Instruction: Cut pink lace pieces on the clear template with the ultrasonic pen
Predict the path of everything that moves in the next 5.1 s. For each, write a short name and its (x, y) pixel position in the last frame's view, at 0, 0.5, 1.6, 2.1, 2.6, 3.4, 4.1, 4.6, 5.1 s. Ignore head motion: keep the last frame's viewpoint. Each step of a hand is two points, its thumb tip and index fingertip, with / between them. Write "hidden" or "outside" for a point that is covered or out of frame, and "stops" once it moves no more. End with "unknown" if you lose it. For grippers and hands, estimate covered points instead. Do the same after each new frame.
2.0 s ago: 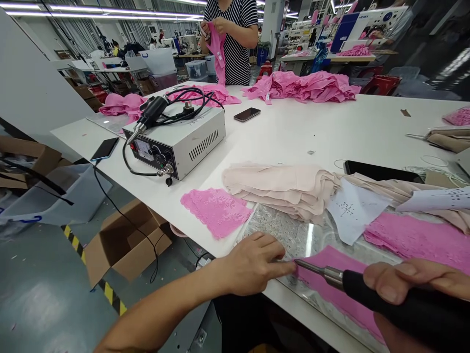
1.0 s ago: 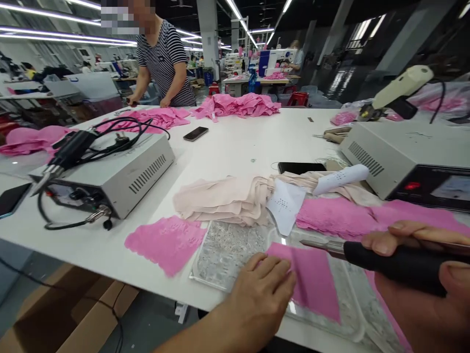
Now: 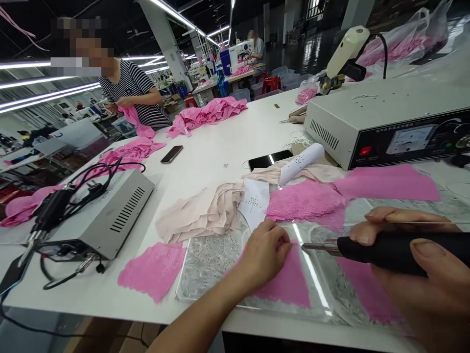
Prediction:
black ultrasonic cutting pen: (393, 252) (407, 258) (422, 251) (401, 246) (377, 241) (382, 233) (393, 241) (391, 244) (387, 255)
left hand: (288, 244)/(288, 246) (282, 242)/(287, 244) (305, 287)/(304, 252) (310, 291)/(307, 259) (313, 293)/(309, 260) (312, 292)/(311, 259) (308, 292)/(304, 239) (310, 293)/(304, 240) (313, 296)/(303, 243)
right hand: (405, 245)/(394, 227) (405, 248)/(393, 228) (431, 242)/(411, 221) (408, 236)/(398, 219) (397, 231)/(390, 221) (376, 222)/(373, 218) (403, 230)/(383, 223) (405, 234)/(387, 229) (407, 245)/(381, 238)

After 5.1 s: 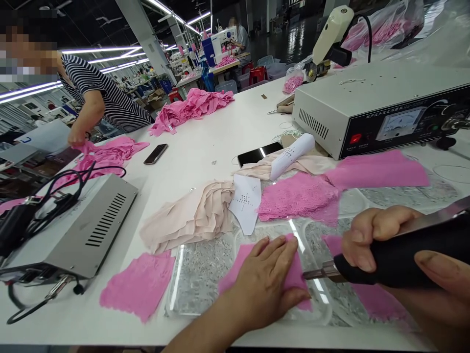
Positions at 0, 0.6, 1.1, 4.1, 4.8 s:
black ultrasonic cutting pen: (393, 261) (396, 263) (392, 265) (332, 238) (319, 242)
left hand: (311, 299)/(298, 243) (312, 301)/(297, 241) (313, 300)/(299, 240) (282, 300)/(280, 266) (283, 301)/(279, 268)
right hand: (416, 249)/(384, 240) (424, 249)/(389, 239) (418, 256)/(382, 241) (334, 229)/(331, 218) unknown

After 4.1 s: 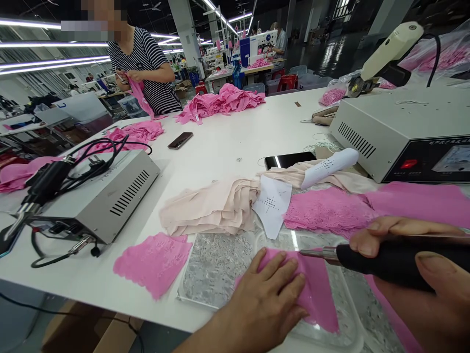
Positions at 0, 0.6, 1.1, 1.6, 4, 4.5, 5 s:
black ultrasonic cutting pen: (393, 260) (378, 260) (367, 261) (361, 258) (322, 256) (314, 266) (308, 273)
left hand: (306, 312)/(305, 277) (306, 313)/(304, 277) (304, 314)/(301, 280) (305, 313)/(301, 279) (257, 329)/(255, 295) (252, 338)/(249, 302) (249, 344)/(247, 307)

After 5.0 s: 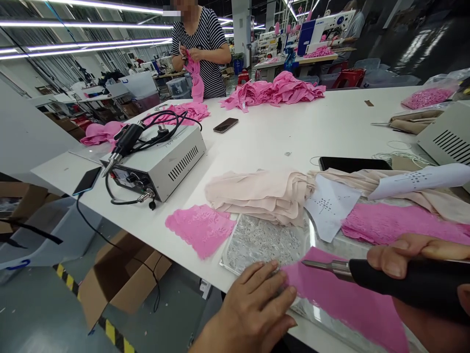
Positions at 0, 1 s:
black ultrasonic cutting pen: (400, 281) (463, 302)
left hand: (294, 324)/(296, 291) (284, 317)/(293, 293)
right hand: (451, 275)/(428, 263) outside/(461, 265)

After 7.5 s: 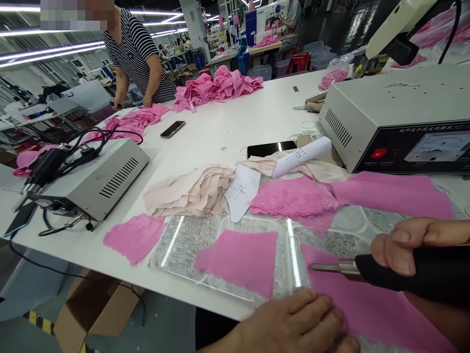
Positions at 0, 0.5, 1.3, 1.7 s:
black ultrasonic cutting pen: (408, 273) (410, 277) (429, 305) outside
left hand: outside/(344, 341) outside/(351, 348) outside outside
right hand: (465, 258)/(424, 245) (442, 259)/(423, 253) outside/(439, 284) outside

